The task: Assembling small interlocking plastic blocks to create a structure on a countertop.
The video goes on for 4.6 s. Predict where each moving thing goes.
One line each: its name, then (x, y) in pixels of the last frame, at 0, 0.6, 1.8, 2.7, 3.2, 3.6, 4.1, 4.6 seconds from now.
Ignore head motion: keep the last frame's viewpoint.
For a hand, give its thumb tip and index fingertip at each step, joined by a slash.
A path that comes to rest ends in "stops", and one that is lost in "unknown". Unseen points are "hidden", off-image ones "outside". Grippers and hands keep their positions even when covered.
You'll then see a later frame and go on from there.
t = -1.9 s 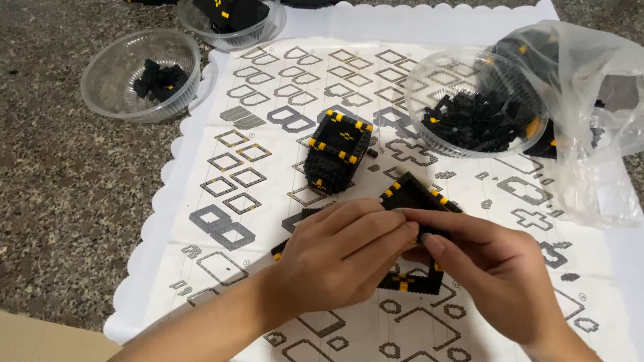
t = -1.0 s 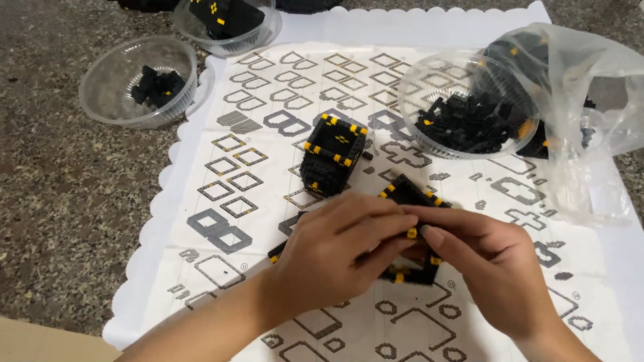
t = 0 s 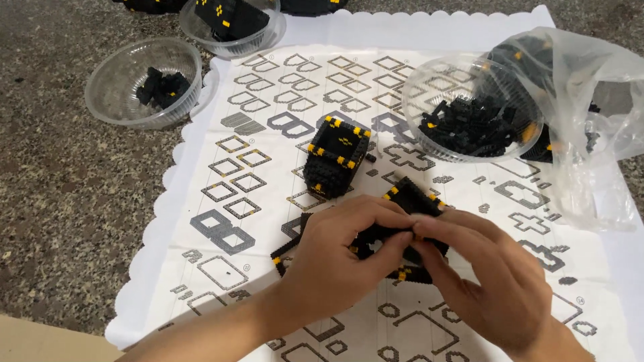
black arch-shaped block frame with yellow accents: (401, 246) (398, 253) (405, 248) (411, 273) (405, 226) (404, 232) (401, 248) (397, 247)
left hand: (407, 233)/(413, 225) (399, 240)/(405, 231) (412, 240)/(411, 228) (412, 259)/(414, 239) (402, 233)/(412, 200) (405, 231)/(419, 208) (408, 238)/(419, 222) (405, 237)/(415, 224)
right hand: (422, 247)/(427, 219) (416, 245)/(428, 224) (427, 245)/(420, 213) (431, 246)/(417, 225) (438, 236)/(431, 190) (433, 237)/(438, 215) (425, 244)/(431, 228) (425, 247)/(438, 231)

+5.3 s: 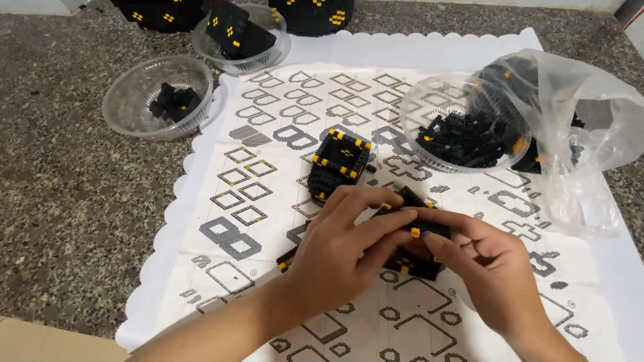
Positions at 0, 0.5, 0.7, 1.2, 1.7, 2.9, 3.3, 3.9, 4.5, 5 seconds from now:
black arch-shaped block frame with yellow accents: (408, 239) (409, 270) (412, 272) (404, 253) (401, 246) (334, 195) (340, 199) (379, 230) (395, 227) (393, 227)
tiny yellow brick: (415, 232) (417, 242) (418, 246) (417, 235) (416, 239) (476, 193) (460, 168) (439, 133) stops
left hand: (404, 231)/(413, 211) (408, 248)/(415, 235) (411, 252)/(415, 241) (408, 236)/(416, 211) (405, 233)/(405, 226) (336, 173)/(337, 163) (345, 184)/(344, 172) (384, 241)/(388, 207) (387, 242)/(383, 207) (386, 243)/(380, 206)
right hand: (429, 239)/(417, 212) (427, 247)/(409, 228) (427, 245)/(408, 229) (431, 235)/(407, 216) (416, 242)/(423, 222) (483, 197)/(477, 186) (485, 169)/(479, 162) (399, 251)/(402, 209) (416, 241)/(419, 216) (421, 235)/(418, 216)

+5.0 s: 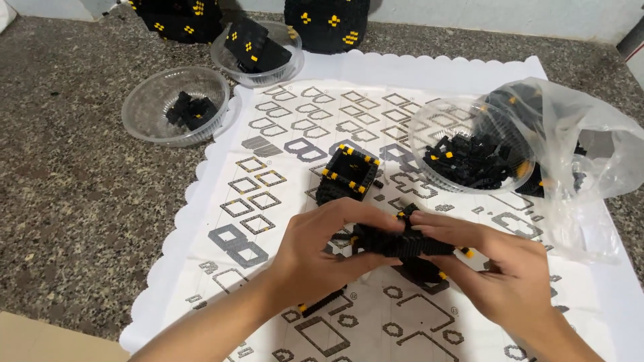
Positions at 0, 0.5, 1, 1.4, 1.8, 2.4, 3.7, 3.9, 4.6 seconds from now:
black arch-shaped block frame with yellow accents: (402, 244) (401, 251) (411, 254) (416, 256) (418, 256) (421, 255) (426, 260) (431, 264) (440, 260)
left hand: (397, 259)/(393, 223) (399, 267)/(400, 239) (387, 258)/(392, 247) (391, 267)/(390, 260) (404, 272)/(397, 265) (412, 269)/(412, 247) (418, 277)/(417, 244) stops
right hand: (429, 253)/(427, 234) (425, 264)/(416, 237) (428, 256)/(421, 244) (439, 249)/(424, 246) (435, 250)/(421, 247) (442, 237)/(420, 239) (433, 256)/(424, 248) (431, 256)/(427, 255) (438, 253)/(445, 253)

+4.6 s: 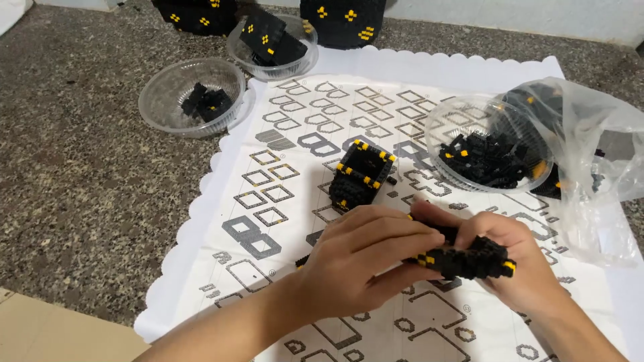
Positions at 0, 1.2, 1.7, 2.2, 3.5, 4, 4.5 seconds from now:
black arch-shaped block frame with yellow accents: (459, 256) (444, 247) (445, 254) (436, 232) stops
black shield-shaped block panel: hidden (506, 270) (515, 282) stops
small white plastic hammer tool: hidden (432, 209) (431, 223) (431, 238) (415, 237) (416, 237) (413, 227)
left hand: (435, 269)/(436, 241) (439, 270)/(440, 256) (366, 231)/(394, 204) (408, 235)/(416, 231) (397, 234)/(402, 231) (399, 233)/(409, 233) (396, 224)/(403, 226)
right hand: (454, 251)/(461, 251) (463, 288)/(452, 223) (466, 282)/(454, 227) (447, 262)/(442, 209) (447, 260)/(440, 211) (452, 266)/(442, 211) (453, 266)/(441, 209)

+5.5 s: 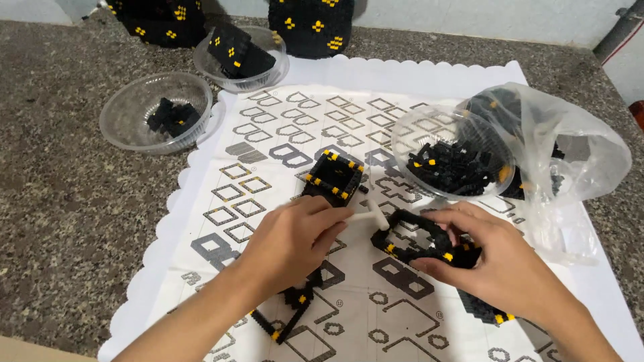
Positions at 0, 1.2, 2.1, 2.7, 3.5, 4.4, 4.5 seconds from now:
black arch-shaped block frame with yellow accents: (415, 238) (399, 230) (399, 229) (402, 229) (397, 227) (378, 208) (371, 201)
left hand: (343, 224)/(353, 208) (375, 248)/(376, 246) (371, 242)/(374, 245) (371, 244)/(378, 232) (368, 237)/(377, 237) (351, 220)/(360, 220) (344, 215)/(352, 214)
right hand: (417, 263)/(417, 218) (420, 254)/(461, 263) (421, 248)/(457, 260) (426, 251)/(409, 231) (422, 248)/(439, 260) (472, 200)/(466, 183) (471, 187)/(462, 174)

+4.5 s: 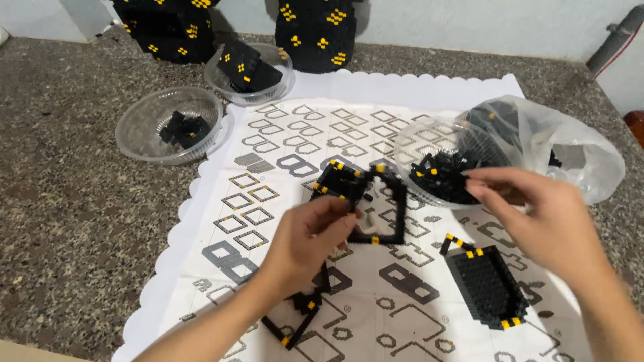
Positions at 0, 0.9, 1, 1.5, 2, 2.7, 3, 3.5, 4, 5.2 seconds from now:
black arch-shaped block frame with yellow accents: (377, 206) (377, 224) (378, 223) (379, 224) (390, 223) (393, 233) (390, 235) (393, 248) (400, 240) (403, 248)
tiny yellow brick: (434, 172) (440, 182) (442, 181) (450, 169) (445, 225) hidden hidden hidden (395, 250) hidden
left hand: (352, 219)/(360, 219) (350, 224)/(359, 232) (351, 223)/(358, 229) (352, 223)/(359, 231) (361, 230)/(371, 226) (386, 262)/(408, 247) (406, 268)/(409, 256) (385, 241)/(394, 233) (390, 253)/(393, 249) (415, 154)/(432, 158)
right hand: (472, 192)/(464, 180) (449, 181)/(441, 185) (450, 181)/(442, 181) (459, 167)/(453, 170) (454, 233)/(441, 221) (403, 262)/(399, 261) (402, 263)/(397, 265) (405, 261)/(424, 255) (415, 258)/(428, 224) (429, 256)/(429, 214)

